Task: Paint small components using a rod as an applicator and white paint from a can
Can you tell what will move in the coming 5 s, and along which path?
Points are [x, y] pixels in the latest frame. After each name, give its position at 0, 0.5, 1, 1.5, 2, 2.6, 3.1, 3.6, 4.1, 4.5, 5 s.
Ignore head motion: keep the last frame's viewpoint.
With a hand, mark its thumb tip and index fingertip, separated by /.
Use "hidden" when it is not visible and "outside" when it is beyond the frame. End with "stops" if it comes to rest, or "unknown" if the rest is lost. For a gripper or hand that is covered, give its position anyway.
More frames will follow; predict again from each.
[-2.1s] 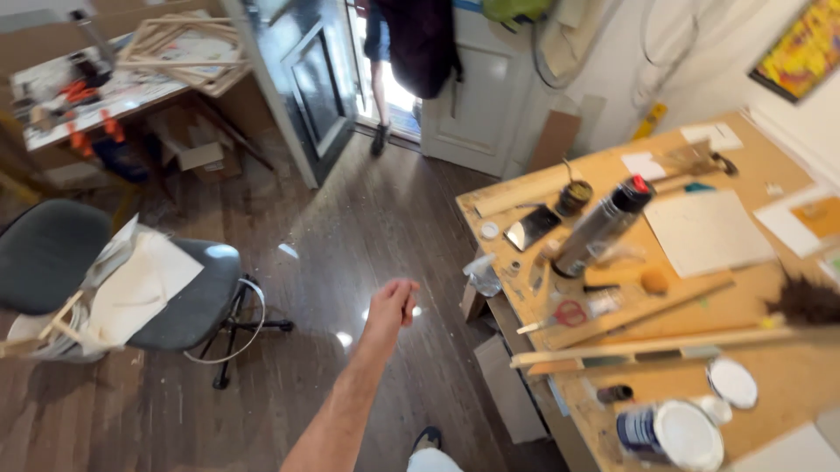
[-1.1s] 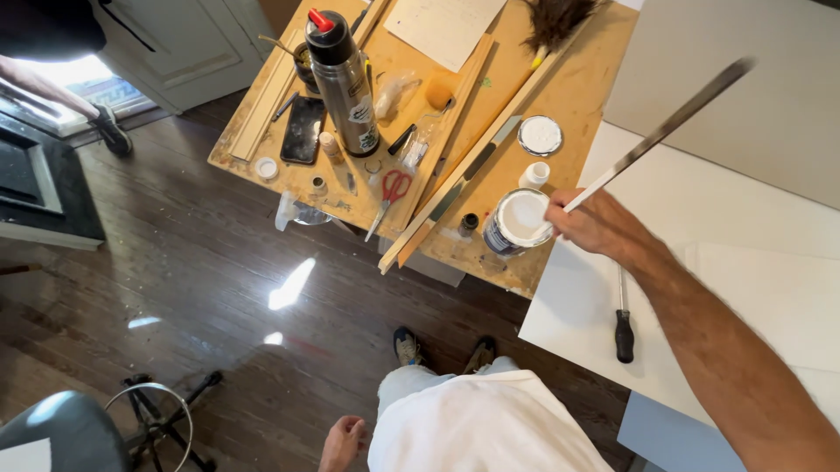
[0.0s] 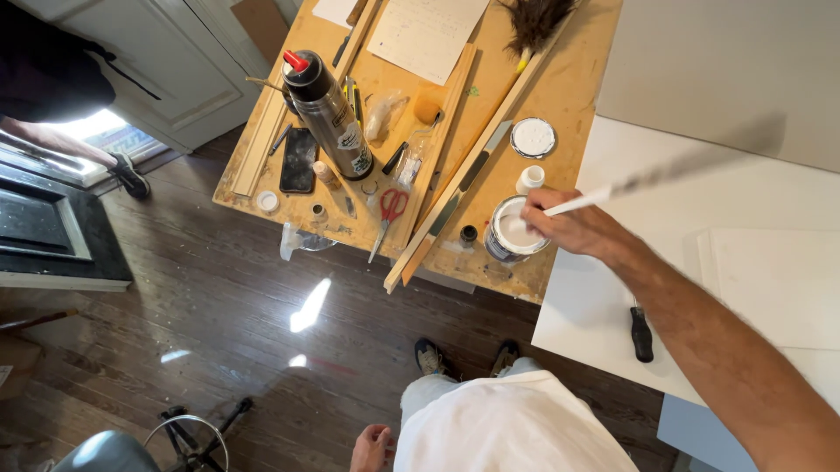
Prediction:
long thin white stick: [643, 180] [633, 164] [615, 199] [586, 200] [614, 206] [603, 141] [594, 133] [603, 133] [624, 162] [627, 214] [633, 211]
right hand: [528, 211]/[533, 223] [530, 218]/[536, 230] [523, 213]/[532, 224] [520, 213]/[531, 222] [525, 211]/[538, 224] [534, 204]/[546, 225] [532, 205]/[550, 222] [536, 205]/[557, 225] [543, 214]/[561, 234] [534, 217]/[539, 235] [535, 218]/[541, 239]

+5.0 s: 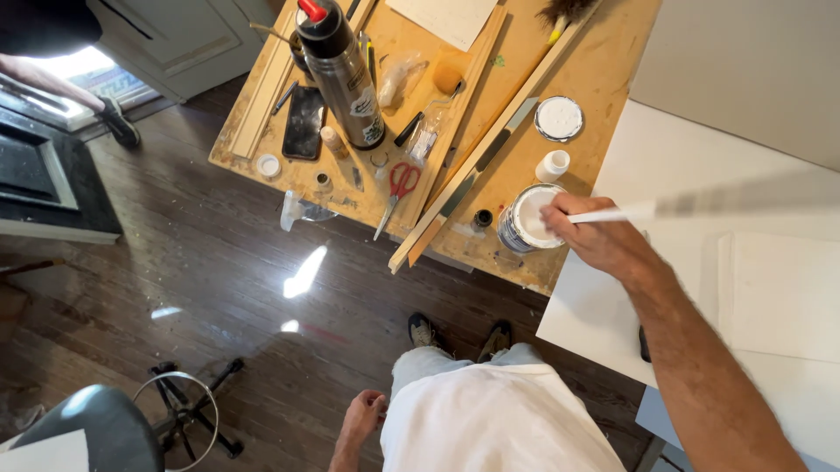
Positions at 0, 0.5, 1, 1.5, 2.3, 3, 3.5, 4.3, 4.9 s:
long thin white stick: [663, 208] [668, 196] [676, 204] [733, 192] [724, 221] [736, 220] [719, 213] [704, 209] [698, 213]
small dark bottle: [482, 220] [482, 220] [481, 218] [478, 220] [503, 199] [545, 209] [541, 206] [532, 202] [523, 204]
left hand: [382, 395]/[384, 401] [418, 317]/[422, 310] [485, 238]/[479, 205] [487, 233]/[483, 207] [502, 209]/[504, 181] [556, 229]/[554, 195] [555, 228]/[554, 195] [548, 224]/[545, 193] [542, 227]/[538, 194]
right hand: [555, 207]/[558, 229] [555, 202]/[563, 222] [556, 208]/[564, 222] [605, 201]/[602, 202] [830, 212]/[783, 225] [839, 209]/[777, 227] [830, 201]/[775, 217] [794, 197]/[748, 207] [788, 204]/[745, 212]

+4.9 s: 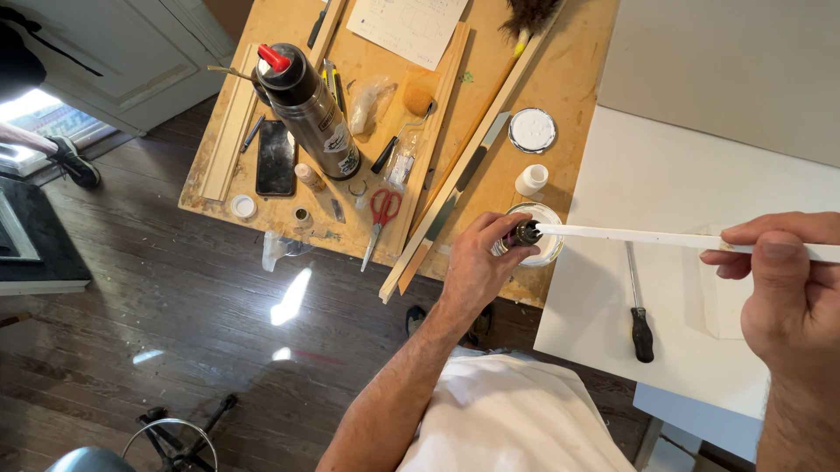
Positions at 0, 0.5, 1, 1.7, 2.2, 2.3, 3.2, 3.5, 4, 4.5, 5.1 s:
long thin white stick: [696, 241] [695, 242] [689, 244] [684, 244] [682, 246] [682, 246] [684, 248] [681, 252] [683, 261] [677, 256] [679, 253]
left hand: [538, 251]/[530, 219] [537, 253]/[529, 221] [536, 255]/[527, 222] [532, 256]/[525, 223] stops
right hand: [784, 234]/[739, 236] [790, 236]/[741, 239] [777, 240]/[731, 242] [771, 239]/[723, 245] [769, 243]/[726, 247] [769, 243]/[725, 246] [763, 244]/[720, 248] [765, 248]/[718, 254] [755, 260]/[717, 259] [752, 255]/[714, 256] [763, 251]/[723, 254]

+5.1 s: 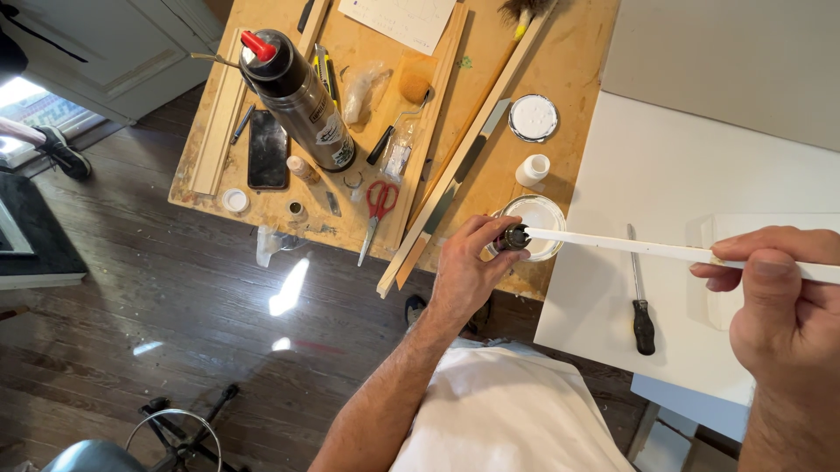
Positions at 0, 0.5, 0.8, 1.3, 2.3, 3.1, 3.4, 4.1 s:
left hand: [528, 255]/[519, 222] [528, 254]/[518, 221] [528, 254]/[519, 221] [529, 254]/[520, 222] [532, 256]/[523, 223] [529, 253]/[522, 221] [530, 252]/[522, 218] [515, 243]/[506, 211]
right hand: [777, 254]/[732, 254] [779, 252]/[732, 251] [767, 240]/[724, 244] [780, 242]/[730, 251] [794, 247]/[746, 247] [774, 244]/[732, 247] [760, 261]/[719, 259] [694, 230]/[676, 235]

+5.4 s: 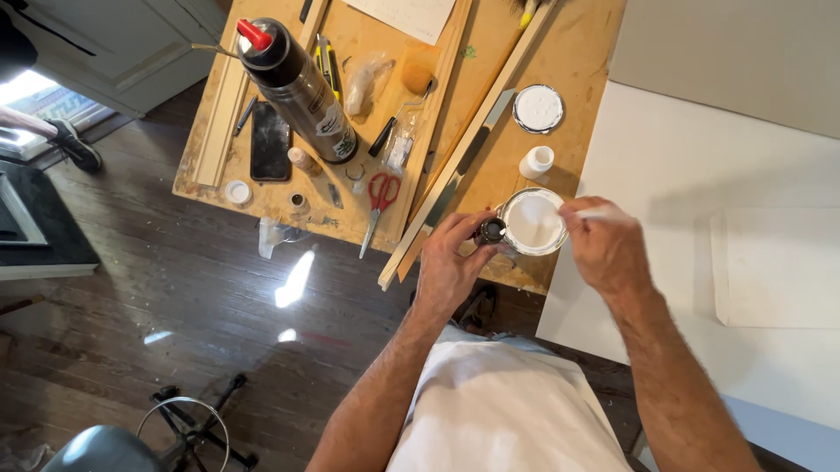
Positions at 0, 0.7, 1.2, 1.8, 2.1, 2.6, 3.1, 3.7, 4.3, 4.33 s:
long thin white stick: [610, 212] [693, 238] [710, 235] [703, 228] [692, 231] [684, 229] [677, 227] [671, 224] stops
small dark bottle: [488, 232] [485, 238] [508, 221] [526, 231] [522, 234] [517, 234] [513, 234] [511, 231] stops
left hand: [507, 247]/[495, 212] [503, 253]/[492, 217] [523, 240]/[514, 205] [543, 247]/[538, 215] [537, 247]/[532, 216] [533, 248]/[528, 217] [530, 248]/[524, 216] [527, 246]/[519, 213] stops
right hand: [555, 212]/[553, 220] [728, 225]/[692, 235] outside/[792, 242] [813, 210]/[760, 222] [769, 206]/[726, 222] [755, 214]/[713, 222] [745, 210]/[705, 222] [733, 208]/[695, 216] stops

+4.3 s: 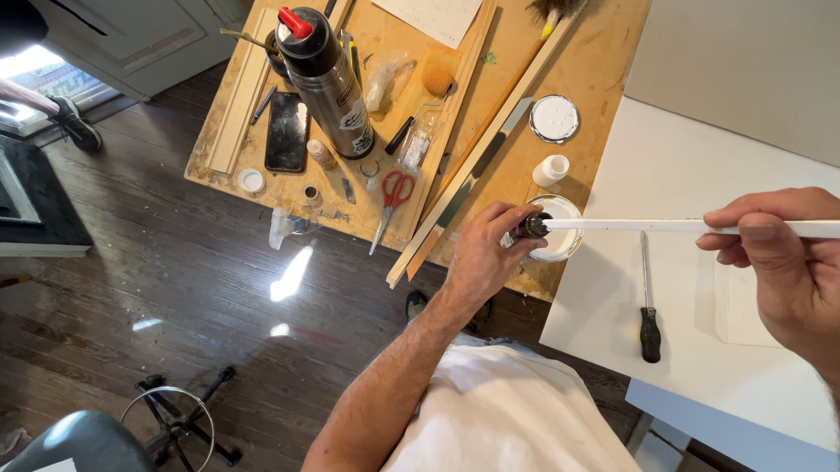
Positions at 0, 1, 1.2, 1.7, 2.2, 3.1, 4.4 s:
right hand: [760, 216]/[719, 221] [747, 210]/[707, 214] [745, 208]/[705, 213] [738, 208]/[703, 215] [741, 205]/[703, 209] [734, 204]/[699, 209] [728, 210]/[694, 212]

